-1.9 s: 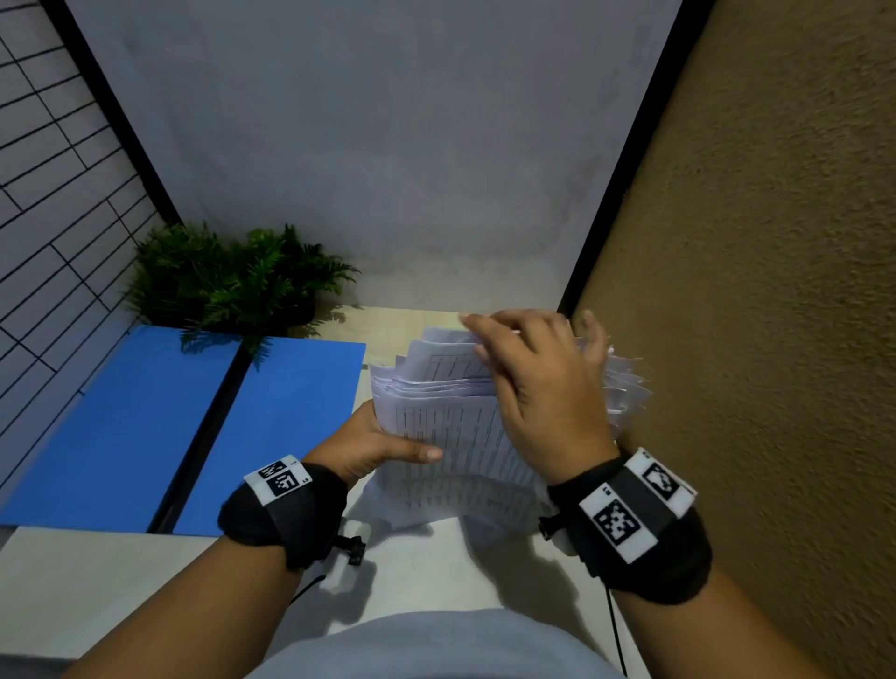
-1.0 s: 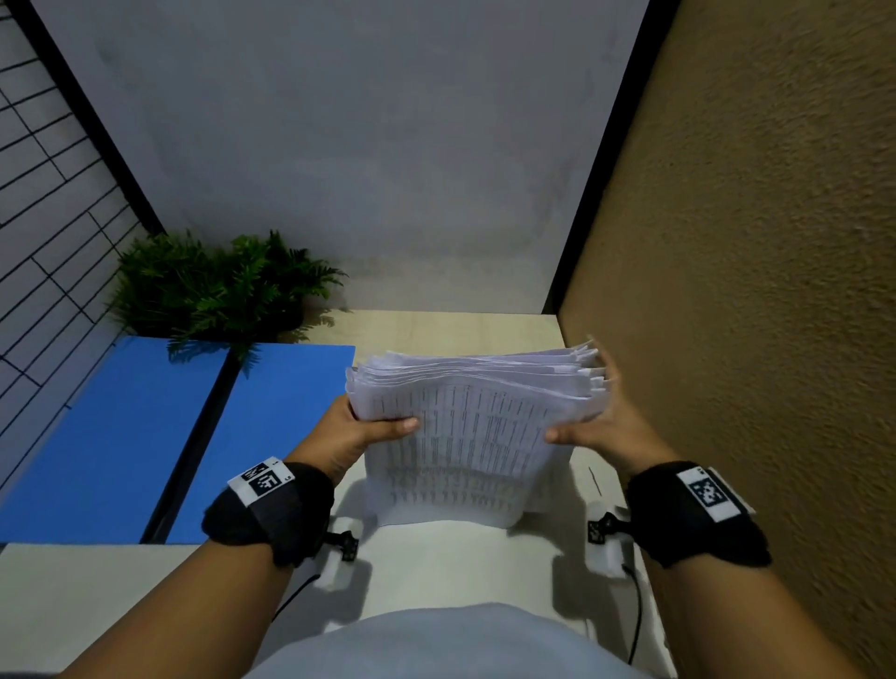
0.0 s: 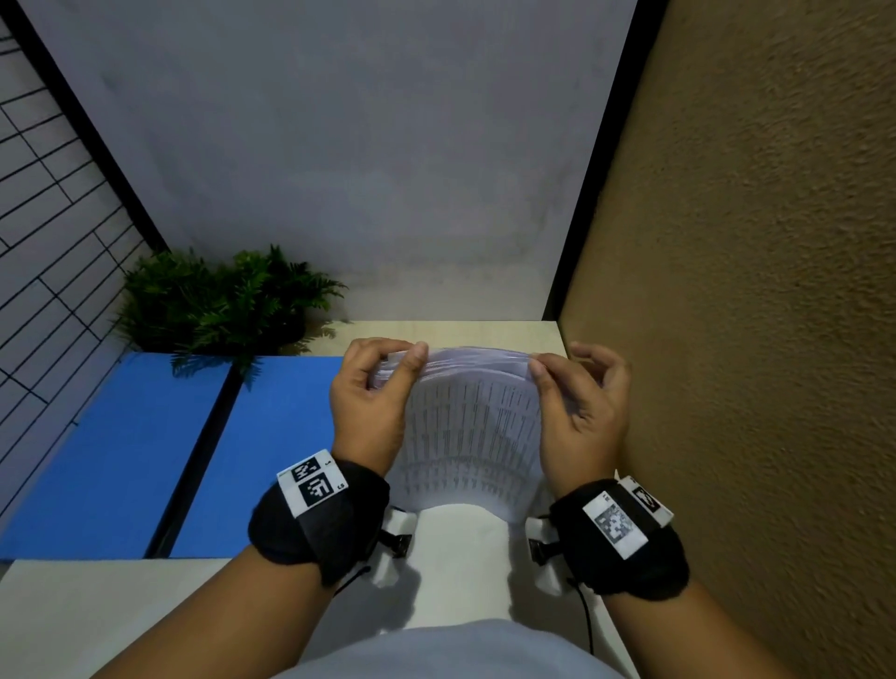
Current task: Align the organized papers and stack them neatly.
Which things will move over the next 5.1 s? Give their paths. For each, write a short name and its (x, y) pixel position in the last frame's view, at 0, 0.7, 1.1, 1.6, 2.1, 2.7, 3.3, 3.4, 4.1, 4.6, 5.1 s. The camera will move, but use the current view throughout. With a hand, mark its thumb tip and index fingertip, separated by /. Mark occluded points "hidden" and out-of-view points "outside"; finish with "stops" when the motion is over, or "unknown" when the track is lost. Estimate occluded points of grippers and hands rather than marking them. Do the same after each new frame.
left hand: (420, 350)/(416, 353) (382, 346)/(384, 356) (359, 365)/(381, 347) (411, 378)/(386, 341) (436, 425)/(422, 396) (432, 399)/(417, 371) (432, 421)/(418, 374) (432, 424)/(419, 377) (431, 426)/(417, 378) (431, 445)/(412, 391) (430, 409)/(376, 339)
right hand: (532, 370)/(536, 361) (564, 379)/(557, 364) (546, 380)/(547, 365) (532, 384)/(547, 357) (526, 401)/(577, 350) (510, 406)/(526, 378) (593, 382)/(586, 375) (590, 383)/(584, 375) (536, 378)/(545, 376) (490, 427)/(525, 362) (487, 404)/(538, 342)

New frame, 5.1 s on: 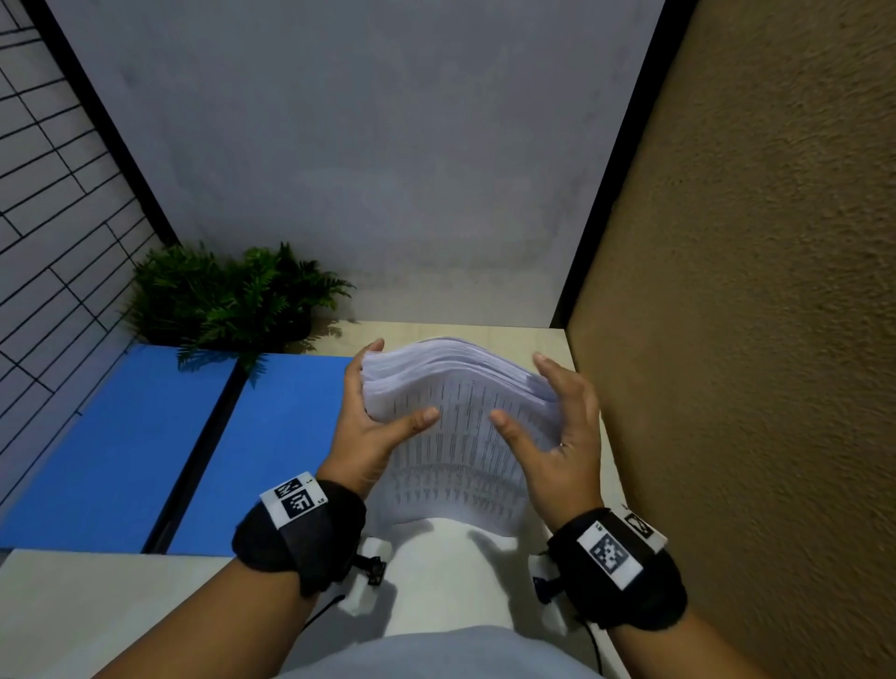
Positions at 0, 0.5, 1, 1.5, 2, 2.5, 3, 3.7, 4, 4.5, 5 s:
stack of printed white papers: (459, 434) (457, 436) (463, 430) (463, 424) (469, 421) (475, 438) (473, 430) (469, 430) (464, 431) (470, 420) (486, 461)
left hand: (436, 418)/(383, 344) (441, 425)/(367, 335) (441, 412)/(388, 340) (406, 355)/(391, 333) (445, 404)/(425, 370) (436, 417)/(406, 375) (452, 413)/(404, 351) (379, 353)/(405, 341) (460, 401)/(443, 332) (372, 413)/(369, 395) (416, 462)/(396, 438)
right hand: (495, 416)/(549, 355) (513, 384)/(524, 368) (518, 378)/(529, 367) (521, 374)/(537, 356) (496, 409)/(528, 375) (518, 415)/(566, 379) (507, 428)/(547, 379) (504, 428)/(536, 382) (496, 393)/(492, 376) (577, 441)/(594, 417) (565, 476)/(582, 455)

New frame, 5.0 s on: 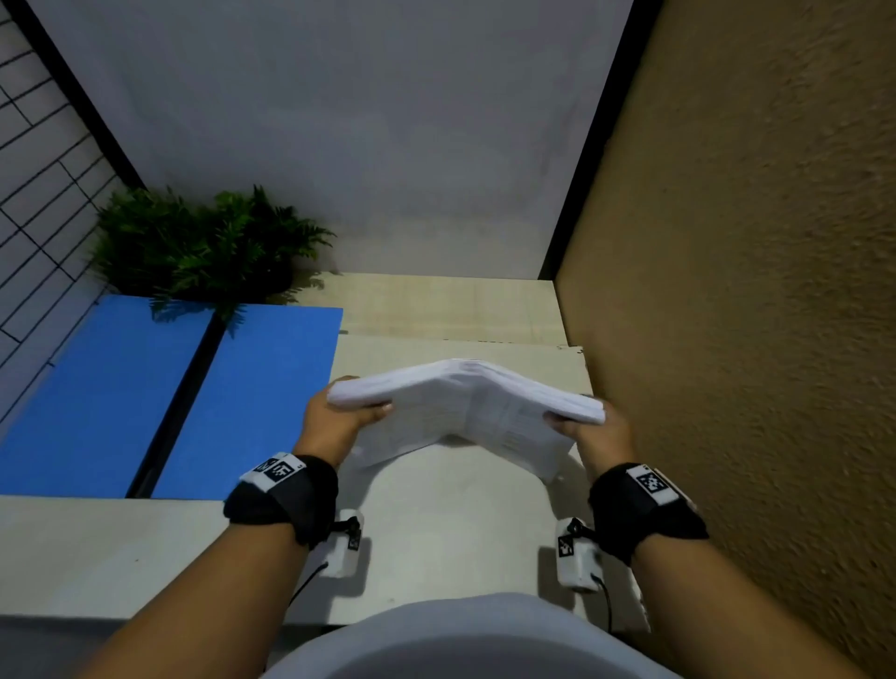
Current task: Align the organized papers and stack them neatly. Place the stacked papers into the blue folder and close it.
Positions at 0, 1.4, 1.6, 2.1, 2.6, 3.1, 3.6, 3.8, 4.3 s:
stack of printed white papers: (465, 403) (440, 393) (450, 364) (455, 390) (449, 383) (321, 382) (312, 396) (301, 403) (280, 435)
blue folder with black spine: (185, 398) (185, 398) (185, 398) (185, 398) (185, 398) (185, 398) (191, 405) (199, 451) (208, 469)
left hand: (394, 405)/(374, 382) (393, 400)/(390, 384) (377, 348)/(358, 338) (421, 352)/(403, 325) (408, 386)/(402, 376) (223, 393)/(217, 399) (169, 480)/(157, 483) (185, 541)/(156, 545) (43, 548)/(5, 550)
right hand: (544, 417)/(561, 397) (442, 385)/(432, 376) (493, 344)/(487, 343) (494, 358)/(525, 325) (479, 379)/(493, 356) (375, 419)/(372, 403) (338, 435)/(348, 423) (328, 440)/(337, 428) (304, 464)/(353, 444)

